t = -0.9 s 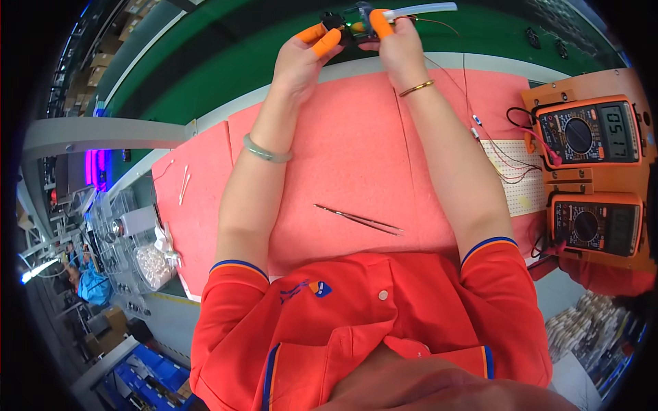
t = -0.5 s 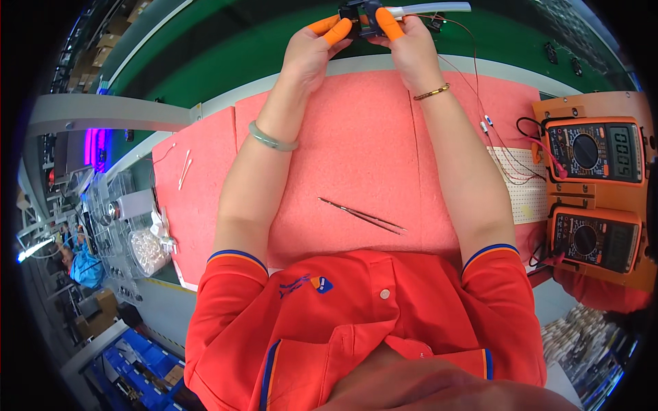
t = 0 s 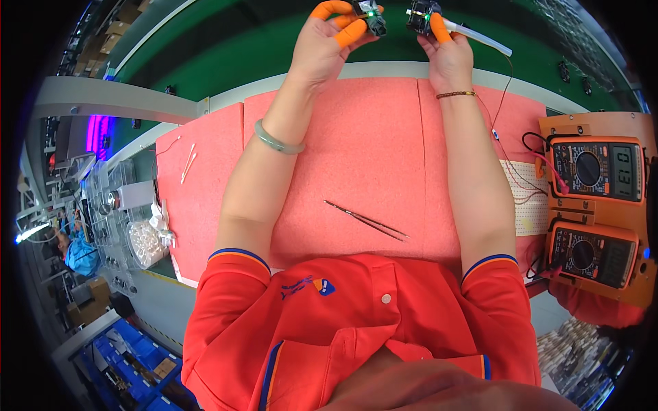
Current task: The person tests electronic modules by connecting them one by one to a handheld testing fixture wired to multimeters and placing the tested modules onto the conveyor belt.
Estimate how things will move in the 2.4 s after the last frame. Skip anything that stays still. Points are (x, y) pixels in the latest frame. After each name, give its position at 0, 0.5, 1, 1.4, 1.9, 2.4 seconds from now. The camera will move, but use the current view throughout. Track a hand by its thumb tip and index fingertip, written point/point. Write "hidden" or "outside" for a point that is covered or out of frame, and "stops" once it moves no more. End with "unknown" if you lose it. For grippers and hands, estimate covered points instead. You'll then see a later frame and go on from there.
handheld test fixture with white tube and wires: (423, 16) (408, 18) (428, 19) (411, 22) (409, 22) (399, 22)
small black electronic module: (370, 17) (370, 15) (515, 50) stops
small black electronic module: (170, 90) (170, 90) (170, 90) (245, 50) (419, 21) (411, 27)
left hand: (357, 22)/outside (355, 18)/(361, 4) (339, 22)/(329, 7) (188, 70)/(187, 67) (360, 27)/(365, 16) (365, 34)/(371, 24)
right hand: (435, 20)/(434, 15) (424, 22)/(424, 17) (440, 27)/(442, 24) (423, 19)/(424, 19) (415, 19)/(418, 18) (402, 23)/(403, 22)

